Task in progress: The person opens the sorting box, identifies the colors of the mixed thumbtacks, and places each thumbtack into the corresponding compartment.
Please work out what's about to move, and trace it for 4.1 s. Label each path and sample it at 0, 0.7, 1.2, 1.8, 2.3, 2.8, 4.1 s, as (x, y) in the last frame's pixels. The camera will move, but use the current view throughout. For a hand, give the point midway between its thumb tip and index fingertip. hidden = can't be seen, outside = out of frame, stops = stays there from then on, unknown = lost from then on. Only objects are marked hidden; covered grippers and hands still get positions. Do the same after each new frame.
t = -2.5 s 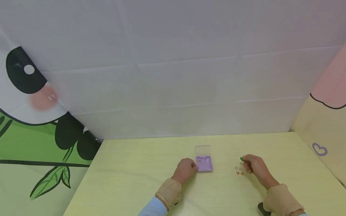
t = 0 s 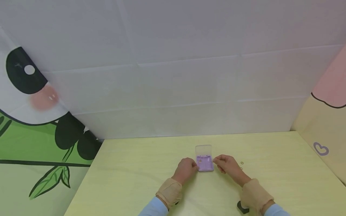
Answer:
green thumbtack: (213, 160) (205, 166) (201, 169) stops
right hand: (208, 161) (200, 165) (197, 168) (196, 169) (197, 167) (203, 166) (237, 165)

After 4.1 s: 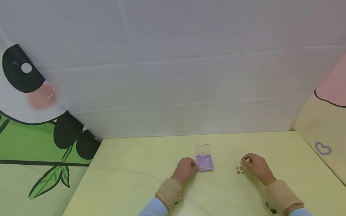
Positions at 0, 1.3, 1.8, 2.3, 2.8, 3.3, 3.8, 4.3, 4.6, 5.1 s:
green thumbtack: (242, 163) (242, 164) (242, 157) (239, 152) (236, 154) (233, 153) (231, 150) (225, 152) (222, 155) (219, 152)
right hand: (237, 160) (238, 163) (239, 158) (236, 152) (232, 157) (233, 158) (231, 155) (224, 157) (219, 157) (214, 153)

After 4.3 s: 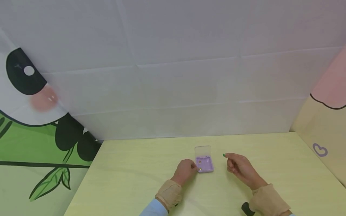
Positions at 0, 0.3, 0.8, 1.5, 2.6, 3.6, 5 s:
green thumbtack: (224, 155) (221, 157) (218, 154) (213, 156) (204, 160) (201, 167) (201, 169)
right hand: (223, 159) (219, 159) (213, 155) (208, 157) (201, 161) (198, 165) (220, 167)

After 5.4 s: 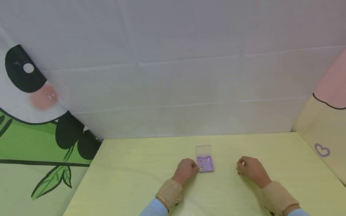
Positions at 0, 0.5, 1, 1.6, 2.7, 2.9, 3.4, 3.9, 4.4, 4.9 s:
purple thumbtack: (241, 164) (241, 164) (242, 169) (241, 165) (245, 155) (246, 153) (247, 152) (240, 149) (234, 151) (223, 152)
right hand: (232, 165) (238, 168) (237, 170) (236, 166) (240, 156) (241, 154) (242, 153) (237, 152) (229, 151) (219, 152)

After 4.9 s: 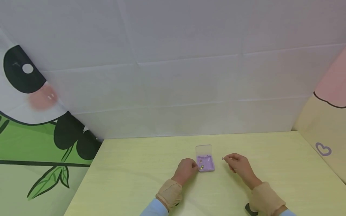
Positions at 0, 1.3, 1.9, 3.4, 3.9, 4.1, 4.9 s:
purple thumbtack: (223, 158) (207, 166) (203, 170) (205, 165) stops
left hand: (193, 168) (191, 174) (190, 177) (192, 170) (192, 170) (192, 170) (191, 174)
right hand: (219, 158) (203, 166) (200, 169) (231, 166) (233, 170) (233, 171) (236, 173)

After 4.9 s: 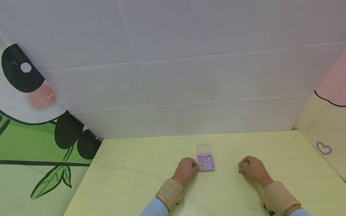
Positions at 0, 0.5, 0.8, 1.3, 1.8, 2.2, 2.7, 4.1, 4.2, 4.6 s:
purple thumbtack: (239, 164) (244, 161) (246, 159) (245, 154) (243, 150) (238, 151) (231, 152) (206, 171) stops
left hand: (193, 167) (192, 169) (192, 169) (193, 167) (194, 164) (194, 164) (194, 164) (190, 176) stops
right hand: (236, 164) (240, 161) (242, 161) (241, 156) (241, 155) (236, 155) (225, 153) (205, 169) stops

